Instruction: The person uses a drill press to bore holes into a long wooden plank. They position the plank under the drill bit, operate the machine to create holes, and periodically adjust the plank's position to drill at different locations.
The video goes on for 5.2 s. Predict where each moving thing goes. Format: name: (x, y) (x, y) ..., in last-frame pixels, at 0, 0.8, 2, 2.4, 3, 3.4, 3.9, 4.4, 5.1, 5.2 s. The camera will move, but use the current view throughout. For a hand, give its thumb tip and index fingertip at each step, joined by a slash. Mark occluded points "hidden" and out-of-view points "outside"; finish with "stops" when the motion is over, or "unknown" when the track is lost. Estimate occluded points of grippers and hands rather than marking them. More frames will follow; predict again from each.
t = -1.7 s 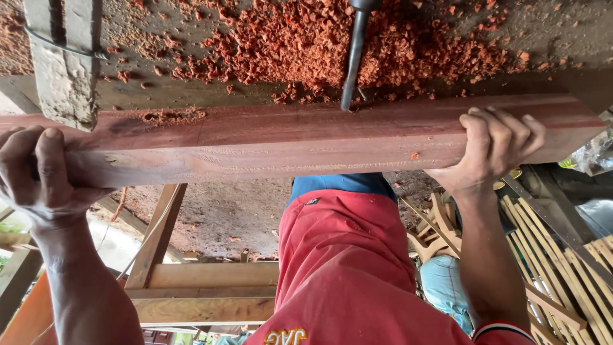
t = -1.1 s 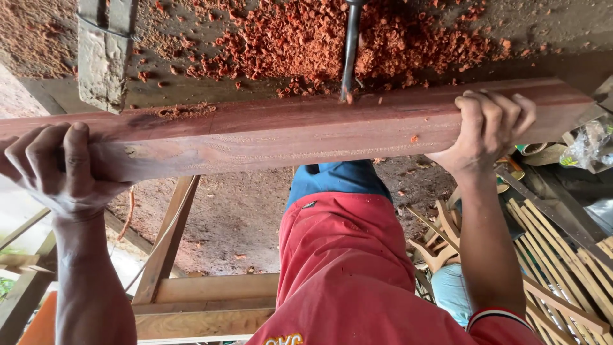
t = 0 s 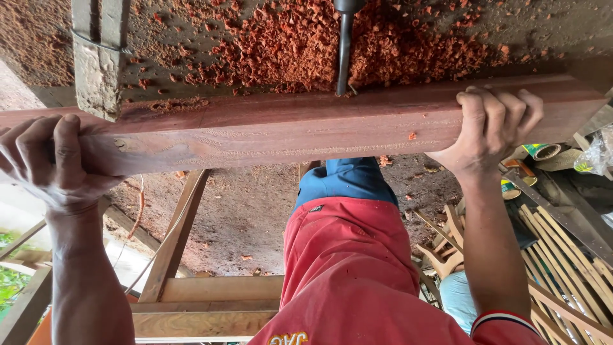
long reddish wooden plank: (283, 129) (257, 136) (281, 146) (284, 139) (283, 140) (282, 142) (284, 136) (280, 131) (288, 144) (288, 143)
left hand: (88, 147)/(70, 120) (142, 143)/(54, 120) (130, 188)/(86, 138) (140, 177)/(81, 137) (148, 176)/(75, 145) (114, 180)/(74, 149) unknown

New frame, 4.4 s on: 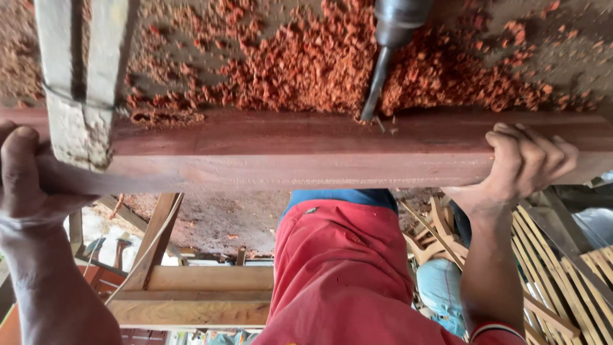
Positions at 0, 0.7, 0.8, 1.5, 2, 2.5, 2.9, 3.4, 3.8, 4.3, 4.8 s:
long reddish wooden plank: (292, 152) (300, 167) (301, 166) (305, 165) (301, 164) (302, 154) (304, 151) (296, 165) (299, 166) (299, 161) (299, 156)
left hand: (105, 189)/(19, 133) (139, 203)/(66, 155) (135, 196)/(66, 152) (136, 194)/(65, 154) (87, 176)/(65, 150) (59, 166)/(47, 139) (88, 159)/(41, 129) (119, 188)/(64, 146) (131, 197)/(59, 148) (134, 186)/(51, 146) (139, 184)/(54, 151)
right hand: (417, 175)/(491, 138) (434, 186)/(489, 154) (454, 175)/(488, 154) (476, 173)/(492, 149) (466, 171)/(499, 144) (457, 166)/(503, 139) (459, 170)/(508, 134) (430, 193)/(487, 153) (452, 186)/(482, 155) (478, 169)/(489, 146) (468, 168)/(497, 137)

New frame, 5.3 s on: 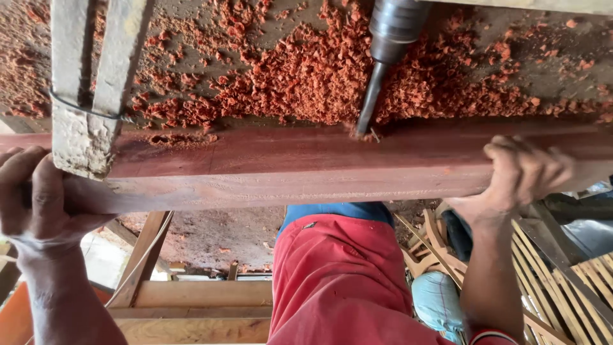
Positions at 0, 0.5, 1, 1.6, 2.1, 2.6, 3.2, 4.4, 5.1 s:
long reddish wooden plank: (292, 166) (301, 175) (304, 171) (309, 167) (307, 160) (311, 156) (299, 177) (301, 162) (287, 165)
left hand: (66, 183)/(52, 162) (141, 212)/(72, 160) (141, 205)/(63, 156) (135, 184)/(66, 154) (101, 181)/(62, 163) (120, 188)/(51, 133) (122, 208)/(70, 159) (107, 187)/(47, 144) (111, 161)/(51, 133)
right hand: (446, 200)/(490, 150) (439, 188)/(482, 160) (449, 183)/(486, 160) (458, 179)/(496, 154) (472, 165)/(499, 146) (505, 165)/(506, 140) (415, 194)/(476, 170) (442, 190)/(488, 153) (426, 174)/(503, 142)

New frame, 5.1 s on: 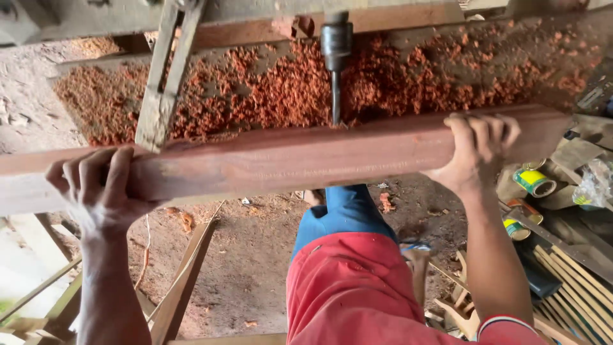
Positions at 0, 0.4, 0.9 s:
long reddish wooden plank: (285, 160) (281, 159) (288, 177)
left hand: (163, 170)/(130, 149) (162, 170)/(127, 143) (149, 186)/(148, 172)
right hand: (400, 162)/(450, 123) (393, 170)/(439, 113) (404, 192)/(440, 141)

